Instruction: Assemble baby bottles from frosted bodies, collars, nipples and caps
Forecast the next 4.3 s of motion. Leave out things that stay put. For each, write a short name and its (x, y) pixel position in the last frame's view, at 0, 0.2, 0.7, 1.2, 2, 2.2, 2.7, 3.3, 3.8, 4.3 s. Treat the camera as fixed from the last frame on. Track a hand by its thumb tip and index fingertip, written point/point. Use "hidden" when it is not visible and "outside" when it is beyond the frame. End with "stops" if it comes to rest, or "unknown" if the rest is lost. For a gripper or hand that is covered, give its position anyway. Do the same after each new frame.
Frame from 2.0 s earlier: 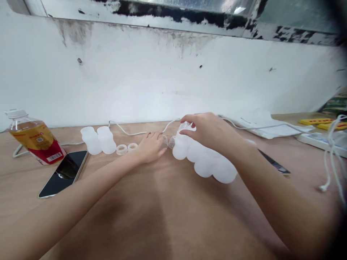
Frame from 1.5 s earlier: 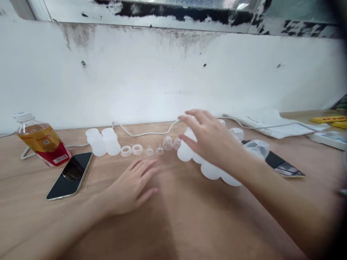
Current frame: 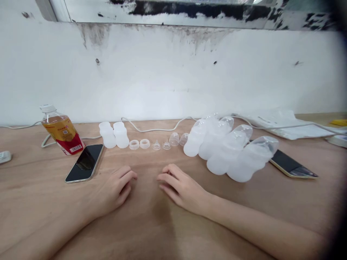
translucent collar ring: (145, 144) (145, 144) (148, 160) (138, 162) (144, 167) (147, 169) (149, 170) (151, 173) stops
clear silicone nipple: (166, 145) (166, 145) (167, 146) (154, 173) (158, 162) (158, 162) (149, 169) (151, 171) stops
left hand: (128, 180)/(137, 180) (135, 163)/(142, 157) (145, 164)/(149, 161) (139, 168)/(141, 153) (145, 173)/(147, 159) (147, 176)/(148, 161) (148, 177)/(151, 161) (145, 175)/(148, 172) (147, 177)/(147, 177) (146, 175)/(146, 177)
right hand: (164, 185)/(156, 180) (165, 161)/(161, 155) (165, 145)/(165, 141) (158, 171)/(155, 171) (159, 166)/(158, 157) (162, 165)/(154, 156) (156, 173)/(150, 157) (155, 173)/(150, 170) (157, 174)/(152, 175) (159, 177)/(149, 174)

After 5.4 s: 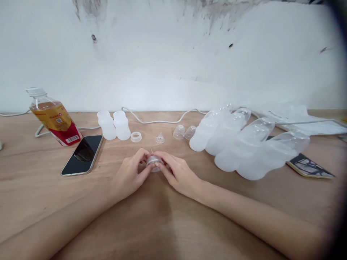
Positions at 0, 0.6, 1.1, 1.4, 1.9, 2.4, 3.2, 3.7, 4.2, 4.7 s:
frosted bottle body: (122, 126) (122, 126) (122, 126) (122, 126) (122, 126) (122, 126) (122, 126) (122, 126) (122, 126) (126, 139)
translucent collar ring: (155, 163) (156, 167) (156, 167) (155, 168) (155, 168) (155, 167) (157, 170) (155, 166) (155, 159) (159, 155)
clear silicone nipple: (155, 162) (156, 168) (156, 165) (155, 162) (155, 161) (155, 159) (157, 164) (155, 159) (163, 155) (167, 152)
left hand: (152, 165)/(151, 164) (153, 166)/(154, 165) (153, 170)/(155, 164) (149, 170)/(154, 164) (148, 172)/(156, 166) (150, 168)/(156, 164) (150, 171)/(158, 164) (148, 167)/(153, 161) (134, 134)/(129, 106) (128, 141)/(126, 110)
right hand: (160, 165)/(152, 158) (161, 167)/(155, 164) (161, 169)/(154, 164) (162, 173)/(154, 163) (163, 172)/(154, 162) (161, 169)/(155, 161) (162, 170)/(156, 164) (157, 172)/(158, 162) (159, 162)/(163, 144) (162, 159)/(162, 143)

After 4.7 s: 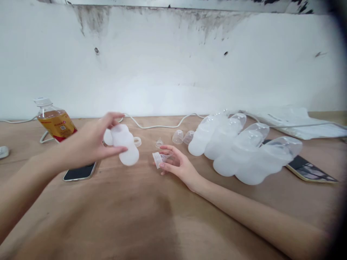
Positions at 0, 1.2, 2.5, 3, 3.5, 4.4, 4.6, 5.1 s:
frosted bottle body: (125, 145) (142, 166) (142, 161) (142, 161) (142, 161) (143, 164) (144, 167) (137, 156)
translucent collar ring: (157, 160) (160, 159) (164, 160) (164, 160) (164, 160) (164, 163) (165, 165) (157, 151)
clear silicone nipple: (165, 157) (168, 158) (172, 161) (171, 161) (171, 161) (172, 163) (170, 159) (165, 149)
left hand: (127, 147)/(126, 117) (140, 176)/(141, 158) (136, 163)/(133, 146) (134, 162)/(133, 147) (134, 161)/(132, 147) (137, 173)/(136, 158) (133, 174)/(138, 167) (135, 167)/(126, 155)
right hand: (160, 164)/(161, 148) (161, 169)/(162, 152) (160, 168)/(158, 153) (159, 169)/(157, 154) (160, 169)/(158, 154) (161, 165)/(156, 157) (161, 159)/(155, 163) (170, 137)/(168, 131)

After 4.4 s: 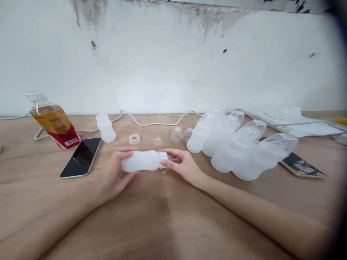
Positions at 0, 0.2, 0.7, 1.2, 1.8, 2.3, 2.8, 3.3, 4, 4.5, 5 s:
frosted bottle body: (142, 161) (143, 163) (136, 153) (134, 151) (132, 149) (128, 149) (129, 150) (136, 162) (135, 165) (139, 168) (192, 153)
translucent collar ring: (163, 160) (164, 161) (156, 147) (153, 145) (150, 140) (143, 135) (146, 139) (155, 155) (157, 156) (159, 160) (207, 136)
clear silicone nipple: (171, 159) (169, 155) (164, 145) (161, 142) (158, 138) (150, 129) (153, 133) (163, 151) (164, 153) (167, 157) (215, 129)
clear dome cap: (187, 134) (187, 134) hidden hidden hidden (161, 146) (163, 147) (168, 150) (167, 153) (169, 156) (217, 129)
clear dome cap: (176, 134) (176, 134) hidden hidden (167, 138) stops
left hand: (136, 169)/(135, 155) (132, 170)/(137, 163) (133, 164)/(125, 152) (131, 161)/(121, 150) (130, 159)/(118, 148) (122, 153)/(119, 147) (127, 155)/(126, 148) (133, 165)/(134, 156) (133, 171)/(135, 158) (135, 176)/(136, 162) (137, 173)/(143, 157)
right hand: (160, 162)/(155, 153) (160, 156)/(154, 159) (170, 134)/(167, 128) (169, 136)/(170, 130) (181, 136)/(175, 133) (169, 147)/(165, 139) (170, 146)/(166, 142) (168, 155)/(165, 140) (166, 162)/(162, 145) (165, 168)/(160, 149) (205, 137)/(207, 125)

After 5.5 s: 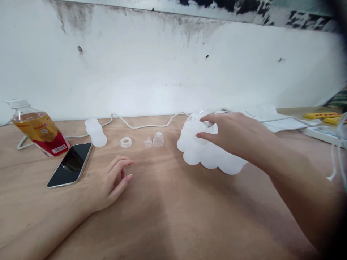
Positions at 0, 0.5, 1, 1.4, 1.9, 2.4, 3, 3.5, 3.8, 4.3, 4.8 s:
translucent collar ring: (126, 142) (126, 142) (126, 142) (126, 142) (127, 144) (130, 165) (126, 163) (128, 163) (129, 162) (137, 166) (137, 164)
clear silicone nipple: (148, 143) (148, 143) (148, 143) (148, 143) (146, 143) (144, 164) (146, 168) (146, 157) (150, 156) (137, 164) (137, 164)
left hand: (128, 174)/(134, 165) (134, 184)/(140, 167) (142, 206)/(148, 172) (136, 186)/(141, 175) (130, 151)/(131, 143) (132, 168)/(134, 159) (129, 169)/(127, 158) (131, 169)/(127, 158) (131, 170)/(129, 157) (138, 173)/(138, 162) (137, 172)/(136, 159)
right hand: (198, 134)/(202, 123) (166, 162)/(158, 142) (148, 205)/(137, 174) (149, 196)/(138, 173) (144, 141)/(149, 141) (146, 158)/(149, 161) (146, 171)/(146, 167) (148, 163)/(144, 153) (149, 160)/(148, 151) (149, 170)/(131, 161) (146, 162)/(141, 152)

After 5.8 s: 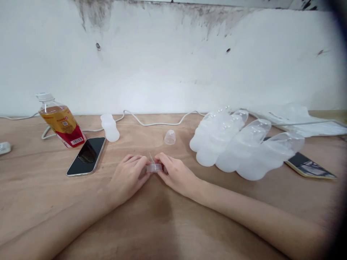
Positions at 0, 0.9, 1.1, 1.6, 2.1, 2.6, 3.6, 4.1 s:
frosted bottle body: (110, 128) (110, 128) (110, 128) (110, 128) (110, 128) (110, 128) (110, 128) (133, 151)
translucent collar ring: (155, 168) (154, 165) (154, 169) (154, 172) (154, 167) (153, 169) (151, 158) (160, 148)
clear silicone nipple: (153, 162) (154, 162) (154, 167) (154, 171) (154, 167) (153, 164) (158, 154) (166, 150)
left hand: (148, 169)/(150, 168) (150, 167)/(152, 163) (149, 169)/(151, 167) (148, 171)/(152, 169) (148, 170)/(150, 166) (145, 172)/(147, 170) (117, 131)/(103, 111) (138, 159)/(133, 139)
right hand: (160, 169)/(155, 167) (157, 167)/(153, 161) (157, 169)/(152, 163) (157, 172)/(152, 167) (159, 169)/(150, 162) (159, 172)/(150, 163) (154, 164)/(153, 154) (162, 149)/(163, 147)

